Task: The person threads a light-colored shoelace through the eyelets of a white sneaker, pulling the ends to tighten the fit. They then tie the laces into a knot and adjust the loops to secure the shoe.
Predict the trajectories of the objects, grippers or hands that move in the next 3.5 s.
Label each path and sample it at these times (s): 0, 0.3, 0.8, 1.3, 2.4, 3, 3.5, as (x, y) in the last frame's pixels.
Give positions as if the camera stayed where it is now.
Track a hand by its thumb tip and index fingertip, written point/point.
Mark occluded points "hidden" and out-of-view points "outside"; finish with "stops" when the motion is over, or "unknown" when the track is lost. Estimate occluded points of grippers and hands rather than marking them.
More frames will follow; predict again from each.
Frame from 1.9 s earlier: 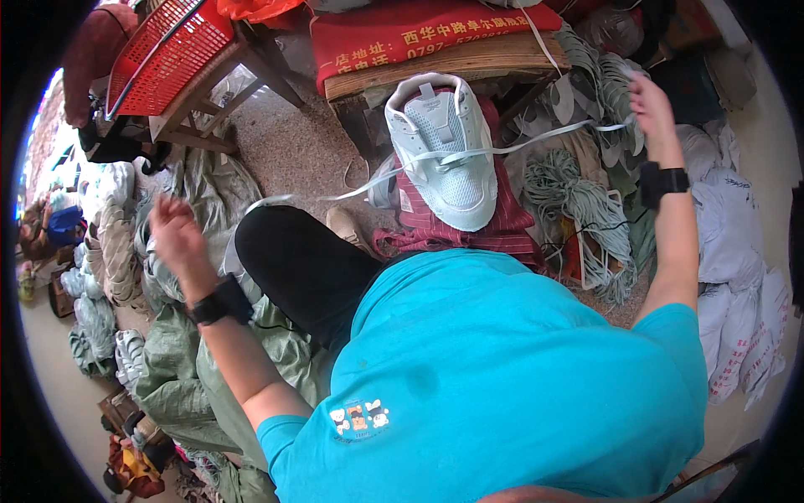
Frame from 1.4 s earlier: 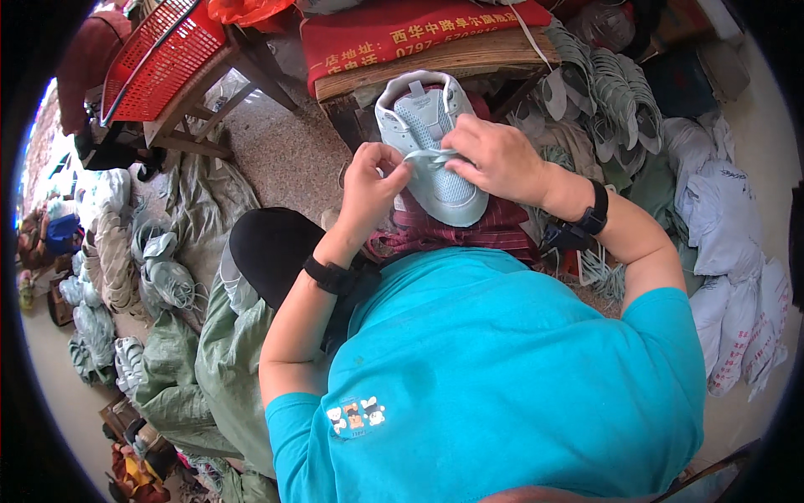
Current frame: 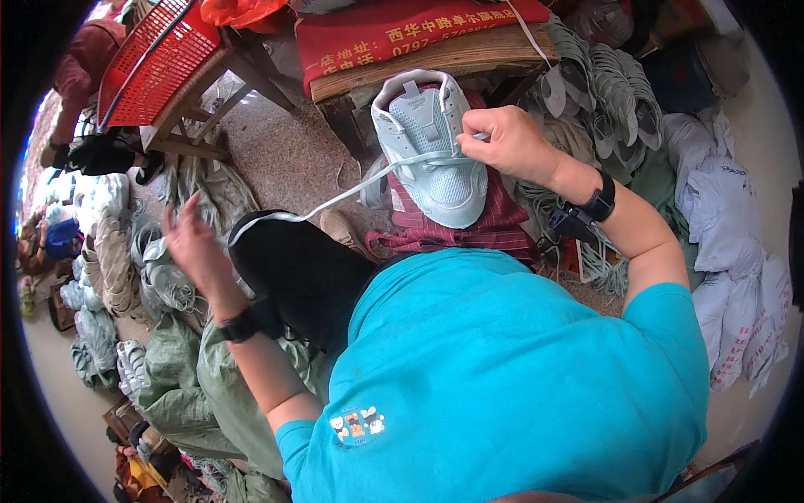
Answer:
white sneaker upper: (431, 148) (431, 148) (429, 150) (432, 149) (423, 120) (429, 148) (429, 148)
light-colored shoelace: (427, 158) (427, 160) (434, 163) (442, 155) hidden (425, 140) (429, 145)
left hand: (185, 215)/(175, 206) (365, 158)/(373, 155) (407, 167)/(403, 173) (410, 152)/(416, 136) (452, 173)/(468, 159) (198, 175)/(201, 175) (261, 149)/(271, 147)
right hand: (464, 138)/(480, 139) (465, 143)/(478, 144) (464, 146)/(448, 124) (470, 139)/(462, 122) (452, 255)/(457, 261) outside (542, 46)/(531, 38)

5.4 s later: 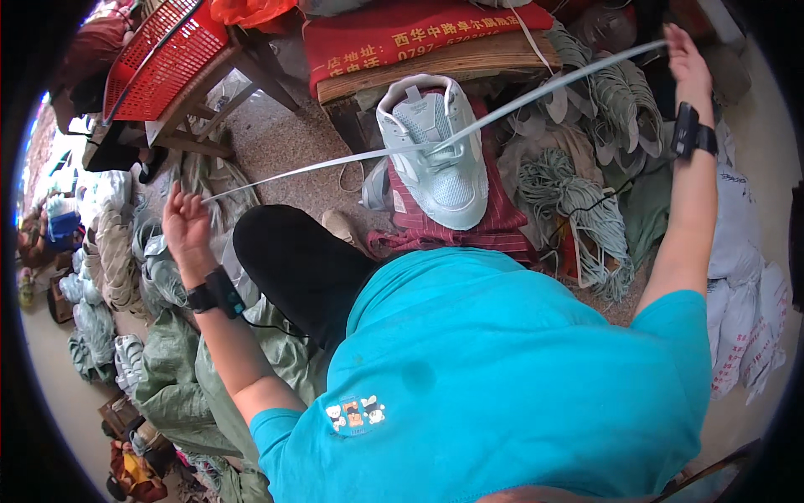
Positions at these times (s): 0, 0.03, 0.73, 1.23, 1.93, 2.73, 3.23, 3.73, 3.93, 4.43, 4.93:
white sneaker upper: (435, 151) (435, 151) (435, 151) (435, 152) (438, 150) (438, 156) (437, 156) (432, 166) (432, 170) (440, 153) (447, 159)
light-colored shoelace: (438, 150) (436, 149) (436, 154) (434, 158) (437, 156) (413, 164) (432, 153) (403, 160) (388, 164) (437, 152) (437, 147)
left hand: (170, 191)/(177, 184) (164, 201)/(169, 195) (390, 143)/(403, 147) (408, 159)/(409, 171) (391, 152)/(403, 132) (382, 112)/(402, 131) (413, 146)/(418, 144) (372, 140)/(387, 136) (364, 136)/(373, 128) (415, 147)/(413, 139) (423, 144)/(421, 128)
right hand: (671, 35)/(664, 26) (680, 36)/(675, 28) (469, 127)/(465, 124) (462, 135)/(450, 121) (467, 129)/(455, 114) (441, 145)/(442, 138) (444, 137)/(441, 129) (428, 144)/(413, 125) (426, 144)/(410, 130) (295, 84)/(287, 64) (443, 136)/(435, 119)

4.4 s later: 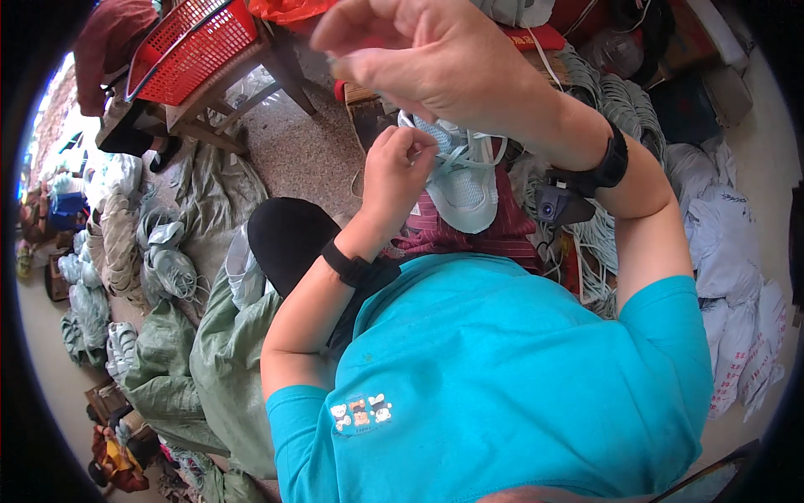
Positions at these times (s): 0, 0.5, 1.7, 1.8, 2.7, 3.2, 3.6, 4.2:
white sneaker upper: (456, 160) (463, 165) (472, 153) (461, 149) stops
light-colored shoelace: (457, 155) (454, 154) (473, 145) (471, 145) (455, 151) stops
left hand: (432, 152)/(430, 144) (439, 150)/(438, 135) (459, 159)/(451, 155) (452, 163)/(446, 161) (394, 153)/(394, 142) (351, 179)/(358, 164) (273, 161)/(274, 150) (269, 164)/(269, 154)
right hand: (335, 71)/(326, 54) (460, 143)/(453, 125) (573, 79)/(572, 70) (592, 75)/(591, 67) (488, 169)/(488, 169) (500, 164)/(498, 165) (469, 131)/(468, 125) (489, 137)/(487, 124)

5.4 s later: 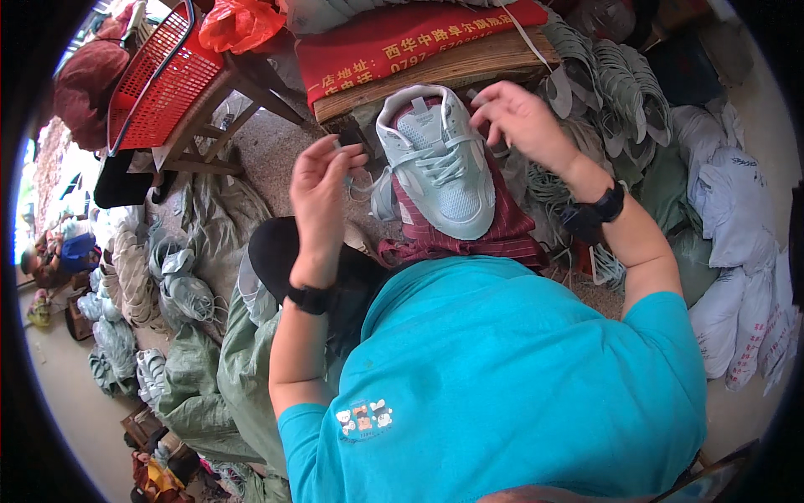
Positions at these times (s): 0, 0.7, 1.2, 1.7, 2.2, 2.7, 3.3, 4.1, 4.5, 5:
left hand: (340, 154)/(336, 138) (405, 157)/(402, 156) (407, 163)/(402, 163) (402, 157)/(401, 149) (412, 165)/(411, 146) (401, 155)/(404, 135) (411, 107)/(411, 107) (348, 111)/(363, 114) (313, 152)/(328, 163) (394, 152)/(400, 162)
right hand: (483, 110)/(475, 101) (462, 123)/(455, 118) (490, 129)/(483, 120) (472, 128)/(472, 120) (468, 132)/(456, 124) (470, 130)/(458, 118) (431, 117)/(434, 126) (452, 64)/(431, 53) (508, 67)/(504, 65) (467, 118)/(464, 110)

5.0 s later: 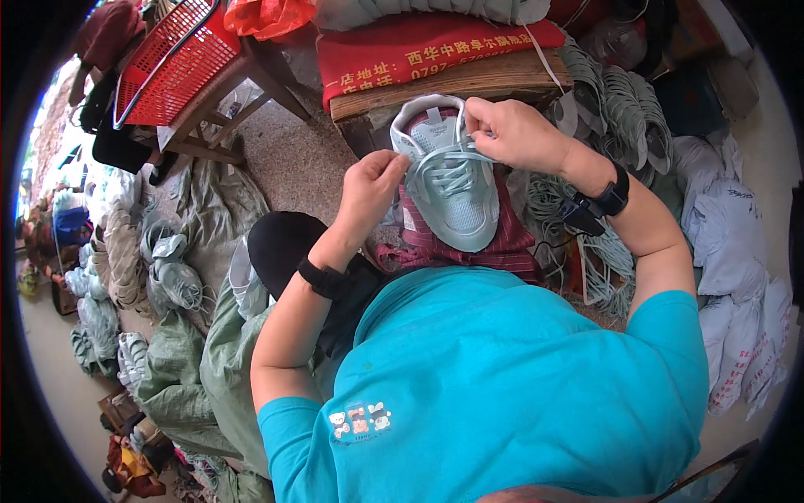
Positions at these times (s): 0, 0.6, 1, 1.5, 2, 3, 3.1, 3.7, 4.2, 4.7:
white sneaker upper: (386, 204) (386, 204) (386, 204) (391, 194) (394, 188) (353, 137) (358, 125) (445, 159) (480, 178) (467, 162)
left hand: (404, 158)/(408, 169) (412, 155)/(405, 145) (411, 152)/(406, 144) (427, 128)/(430, 135) (404, 200)/(384, 197) (324, 187)/(334, 150) (323, 188)/(330, 149) (385, 120)/(378, 96) (454, 104)/(413, 67) (443, 110)/(425, 89)
right hand: (479, 132)/(477, 124) (482, 132)/(464, 116) (480, 137)/(474, 128) (470, 133)/(479, 120) (451, 74)/(461, 72) (391, 118)/(369, 97) (397, 103)/(377, 76) (492, 207)/(474, 176) (524, 133)/(528, 97) (472, 95)/(467, 86)

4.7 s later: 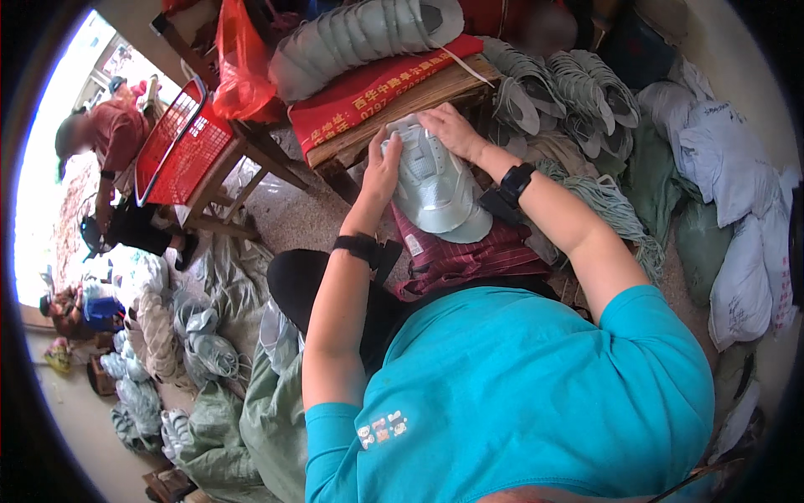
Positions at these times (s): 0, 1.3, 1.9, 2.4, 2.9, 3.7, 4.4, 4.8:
light-colored shoelace: hidden (473, 209) (454, 190) (436, 181) (449, 174) stops
left hand: (396, 138)/(382, 129) (472, 229)/(478, 222) (443, 210)/(446, 215) (427, 195)/(419, 185) (431, 203)/(424, 181) (433, 205)/(427, 183) stops
right hand: (419, 120)/(415, 115) (506, 189)/(506, 177) (488, 150)/(471, 134) (446, 178)/(443, 173) (446, 177)/(449, 171) stops

